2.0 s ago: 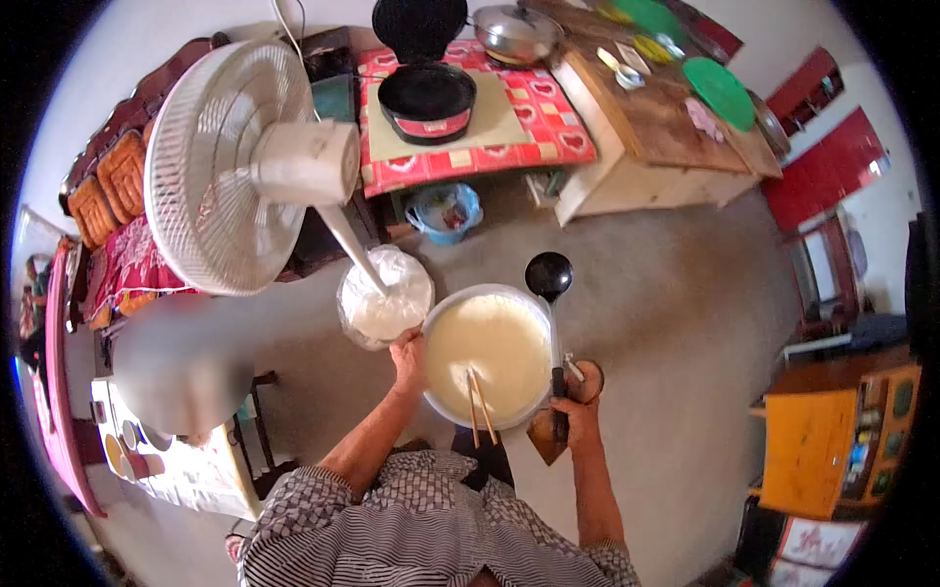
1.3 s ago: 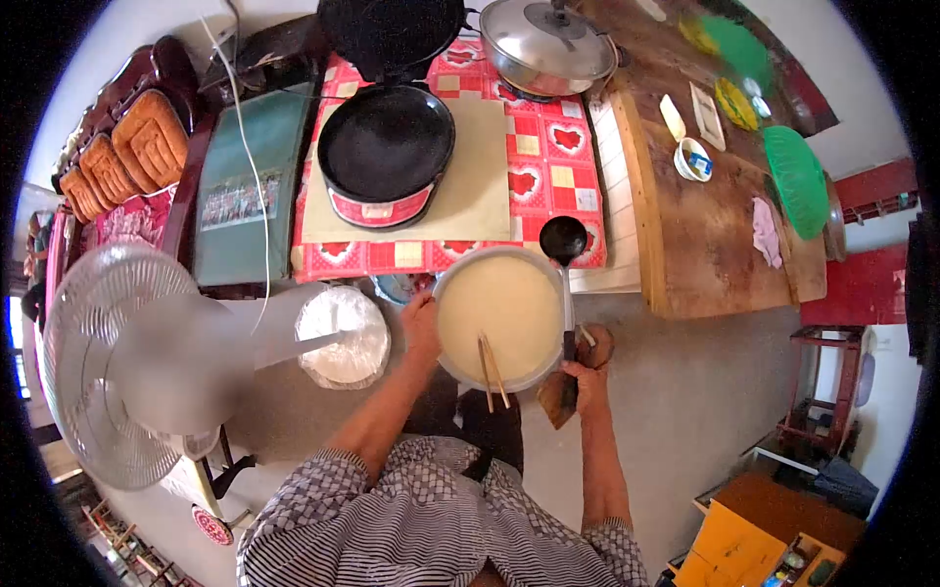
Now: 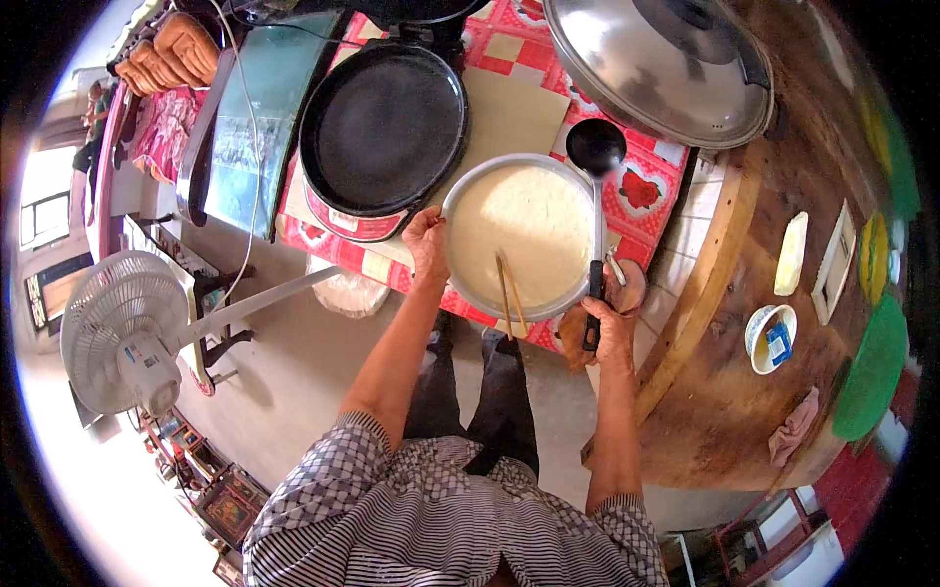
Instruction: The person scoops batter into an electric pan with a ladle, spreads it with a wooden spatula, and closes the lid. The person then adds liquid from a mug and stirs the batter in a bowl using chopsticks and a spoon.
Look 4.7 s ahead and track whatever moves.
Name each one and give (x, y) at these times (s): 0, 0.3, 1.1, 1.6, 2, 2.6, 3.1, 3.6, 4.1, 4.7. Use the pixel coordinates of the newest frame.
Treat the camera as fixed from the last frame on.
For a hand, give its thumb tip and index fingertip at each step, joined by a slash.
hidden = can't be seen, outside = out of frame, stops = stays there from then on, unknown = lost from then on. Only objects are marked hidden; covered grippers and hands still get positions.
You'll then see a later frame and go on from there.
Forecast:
black-handled ladle: (598, 216) (587, 211) (592, 224) (466, 259) (412, 251) (475, 243) (459, 263) (422, 292) (404, 331) (253, 237)
wooden spatula: (599, 313) (595, 309) (594, 319) (478, 393) (463, 424) (497, 432) (504, 413) (515, 383) (544, 293) (432, 195)
left hand: (444, 220)/(446, 211) (437, 218)/(436, 207) (464, 287)/(465, 271) (468, 322)/(479, 308) (395, 314)/(402, 296) (458, 285)/(465, 271) (429, 284)/(443, 280) (385, 317)/(407, 311) (347, 352)/(379, 336) (228, 268)/(250, 269)
right hand: (590, 302)/(618, 264) (582, 300)/(614, 259) (580, 307)/(618, 264) (472, 373)/(494, 344) (471, 406)/(497, 382) (504, 426)/(535, 401) (515, 414)/(531, 400) (537, 393)/(550, 374) (562, 312)/(557, 304) (457, 212)/(461, 203)

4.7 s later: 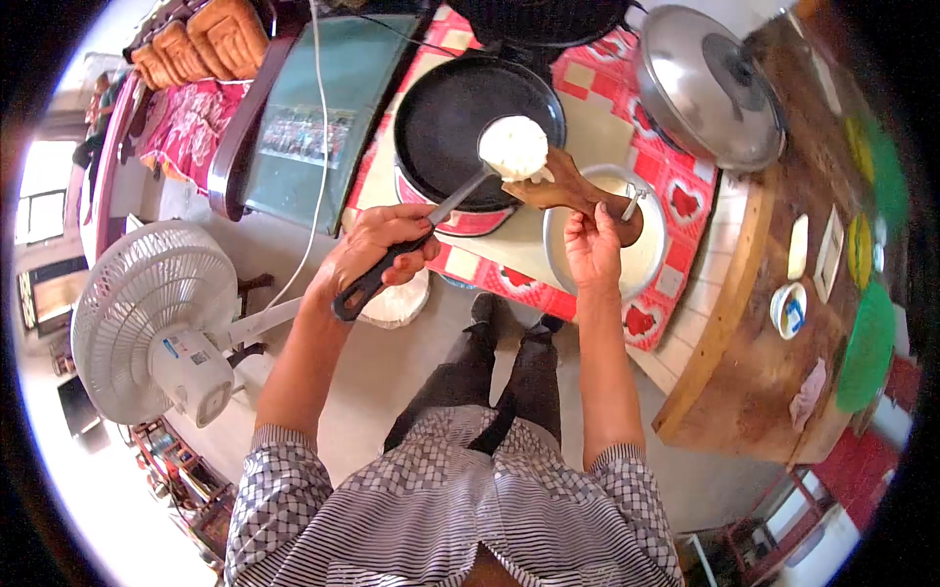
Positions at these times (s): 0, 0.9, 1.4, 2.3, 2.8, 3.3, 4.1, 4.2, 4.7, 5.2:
black-handled ladle: (460, 194) (417, 125) (402, 144) (568, 200) (597, 226) (595, 228) (504, 208) (471, 198) (406, 153) (417, 163)
wooden spatula: (573, 191) (571, 188) (554, 184) (679, 273) (671, 301) (678, 293) (640, 275) (631, 270) (619, 256) (632, 231)
left hand: (421, 222)/(441, 228) (428, 159)/(426, 156) (410, 215)/(395, 177) (547, 249)/(551, 239) (582, 265)/(580, 258) (573, 248)/(578, 251) (465, 231)/(481, 231) (443, 228)/(455, 229) (409, 208)/(402, 179) (423, 198)/(425, 196)
right hand: (598, 205)/(595, 199) (589, 194)/(595, 190) (569, 194)/(578, 185) (703, 304)/(696, 292) (690, 329)/(685, 316) (699, 319)/(694, 307) (664, 293)/(658, 286) (654, 287)/(650, 281) (642, 271)/(640, 265) (647, 247)/(660, 236)

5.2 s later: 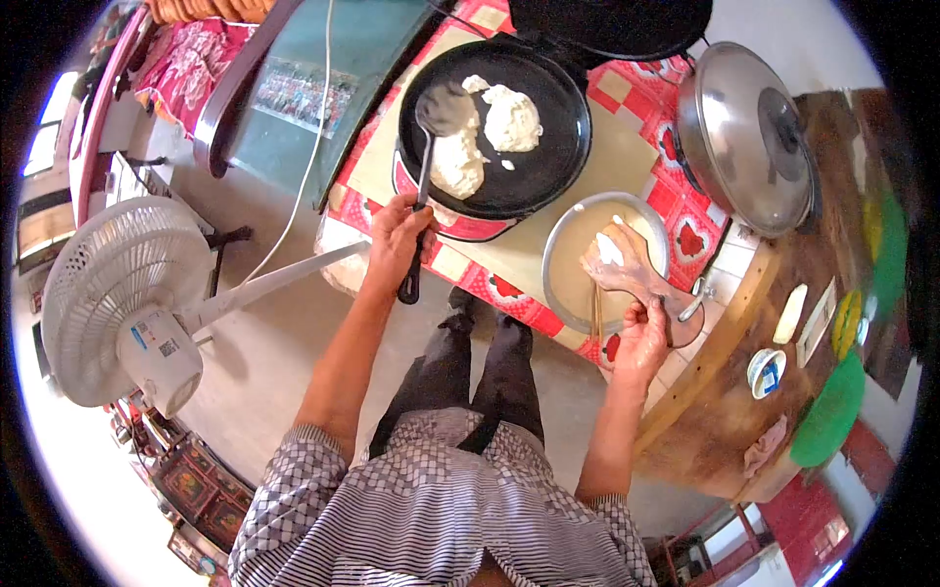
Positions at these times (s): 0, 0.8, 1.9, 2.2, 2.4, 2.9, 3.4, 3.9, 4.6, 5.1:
black-handled ladle: (426, 167) (387, 180) (385, 163) (381, 163) (376, 165) (364, 178) (390, 179) stops
wooden spatula: (640, 279) (492, 127) (495, 115) (582, 121) (560, 110) (473, 178) (519, 146) (571, 150) (590, 108) (523, 190)
left hand: (427, 210)/(429, 206) (377, 232)/(388, 220) (374, 213)/(385, 199) (369, 215)/(381, 199) (365, 213)/(377, 200) (357, 226)/(367, 212) (381, 230)/(391, 213) stops
right hand: (653, 302)/(666, 290) (502, 127)/(510, 120) (512, 114)/(525, 104) (593, 125)/(610, 121) (570, 120)/(584, 111) (496, 197)/(488, 175) (535, 148)/(534, 144) (588, 151)/(588, 150) (604, 112)/(607, 106) (535, 219)/(531, 190)

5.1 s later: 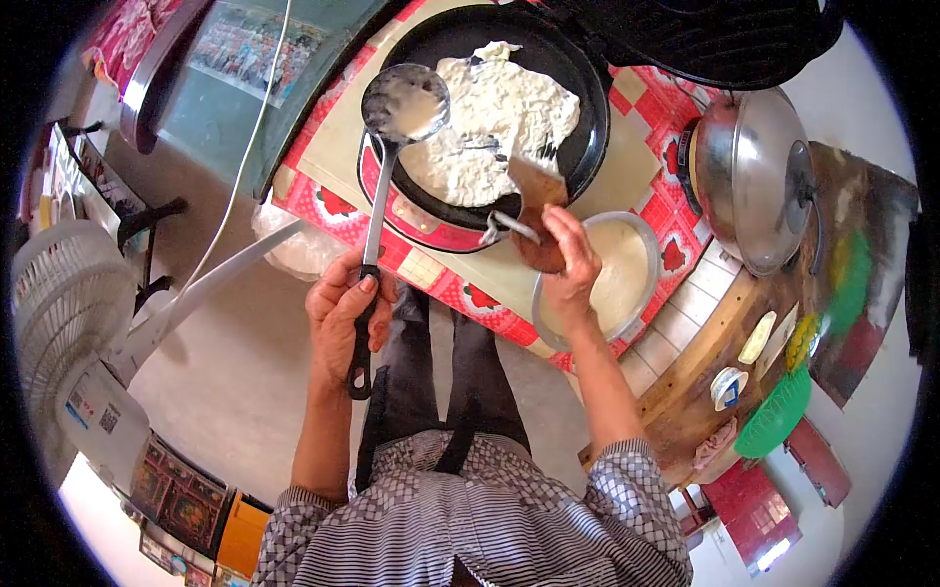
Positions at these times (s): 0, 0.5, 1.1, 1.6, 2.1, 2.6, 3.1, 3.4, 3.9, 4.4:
black-handled ladle: (380, 200) (356, 207) (312, 205) (359, 192) (372, 175) (360, 170) (365, 179) (356, 178) (338, 177) (332, 166)
wooden spatula: (538, 211) (488, 225) (563, 167) (587, 153) (607, 132) (595, 121) (556, 131) (549, 94) (465, 128) (484, 86)
left hand: (367, 277)/(377, 247) (342, 285)/(352, 258) (300, 285)/(313, 255) (353, 273)/(359, 243) (364, 256)/(371, 229) (353, 251)/(360, 224) (357, 253)/(365, 226) (352, 257)/(359, 229) (331, 252)/(342, 225) (326, 246)/(335, 215)
right hand: (545, 246)/(550, 215) (496, 266)/(498, 231) (589, 170)/(588, 167) (615, 149)/(612, 143) (628, 133)/(624, 127) (626, 118)/(620, 116) (575, 122)/(580, 137) (573, 87)/(570, 95) (489, 110)/(486, 116) (516, 70)/(514, 74)

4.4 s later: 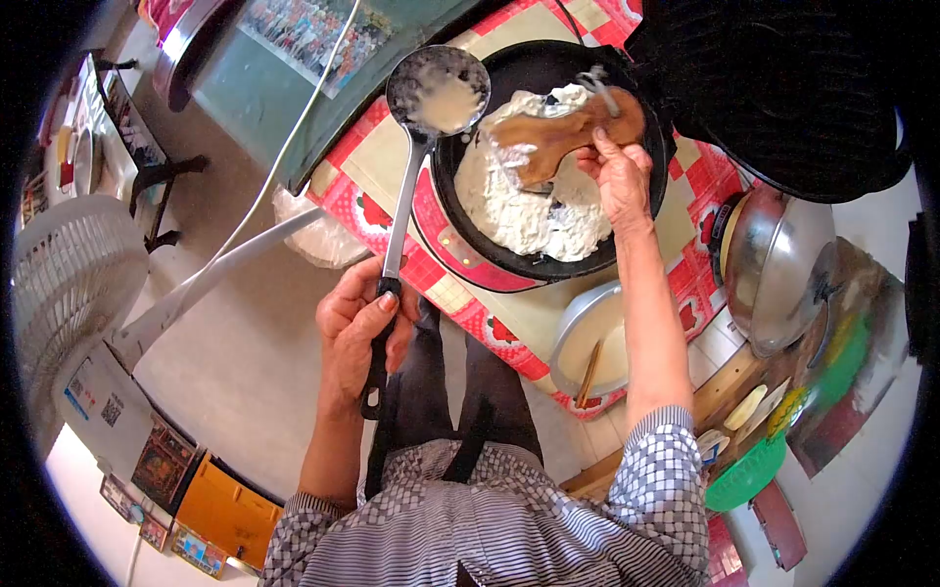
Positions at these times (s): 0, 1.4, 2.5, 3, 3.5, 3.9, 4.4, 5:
black-handled ladle: (404, 205) (434, 205) (609, 339) (609, 368) (602, 351) (616, 375) (619, 363) (588, 151)
wooden spatula: (561, 136) (678, 132) (698, 370) (691, 383) (684, 382) (685, 385) (686, 385) (675, 333)
left hand: (389, 296)/(398, 258) (413, 291)/(423, 259) (568, 381)/(585, 359) (575, 396)/(580, 389) (570, 390)/(577, 372) (582, 403)/(587, 399) (577, 401)/(579, 394) (545, 219)/(555, 188)
right hand: (598, 129)/(593, 131) (697, 144)/(687, 149) (712, 406)/(710, 390) (701, 419)/(699, 403) (694, 419)/(693, 404) (692, 422)/(691, 408) (697, 421)/(690, 407) (698, 368)/(701, 349)

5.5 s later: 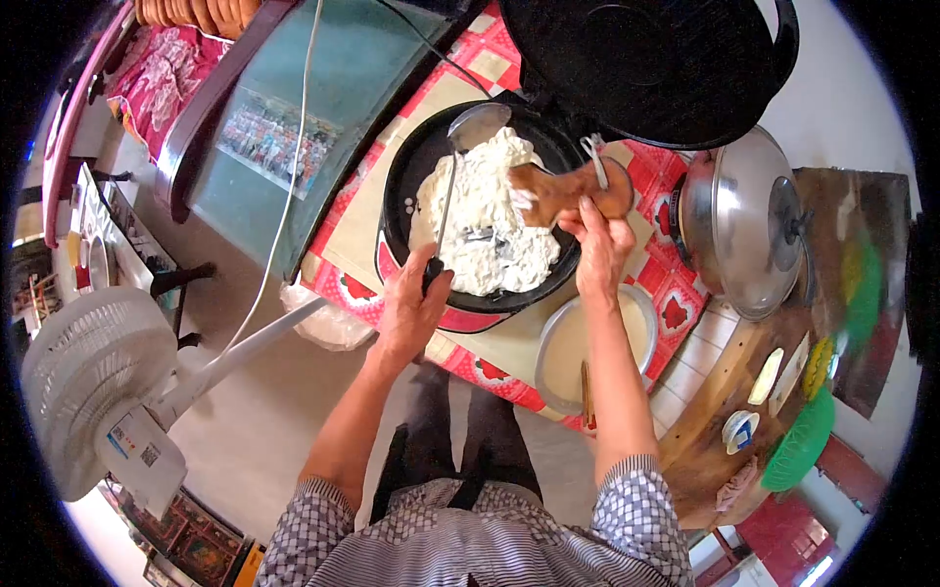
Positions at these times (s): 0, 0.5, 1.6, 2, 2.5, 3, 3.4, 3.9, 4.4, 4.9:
black-handled ladle: (448, 198) (422, 212) (432, 240) (430, 251) (420, 259) (425, 253) (424, 252) (396, 256) (346, 264) (363, 255)
wooden spatula: (570, 191) (595, 193) (563, 245) (547, 293) (557, 262) (602, 232) (603, 213) (518, 207) (456, 208) (449, 121)
left hand: (445, 277)/(435, 252) (426, 289)/(423, 267) (436, 320)/(432, 296) (433, 327)/(428, 307) (425, 333)/(421, 308) (426, 330)/(422, 305) (428, 328)/(424, 303) (404, 331)/(399, 304) (360, 336)/(356, 314) (375, 328)/(373, 304)
right hand: (588, 200)/(579, 203) (617, 203)/(616, 204) (565, 276)/(574, 254) (548, 325)/(560, 305) (560, 292)/(570, 273) (626, 241)/(619, 238) (623, 221)/(621, 216) (521, 225)/(531, 202) (473, 207)/(471, 195) (465, 106)/(464, 102)

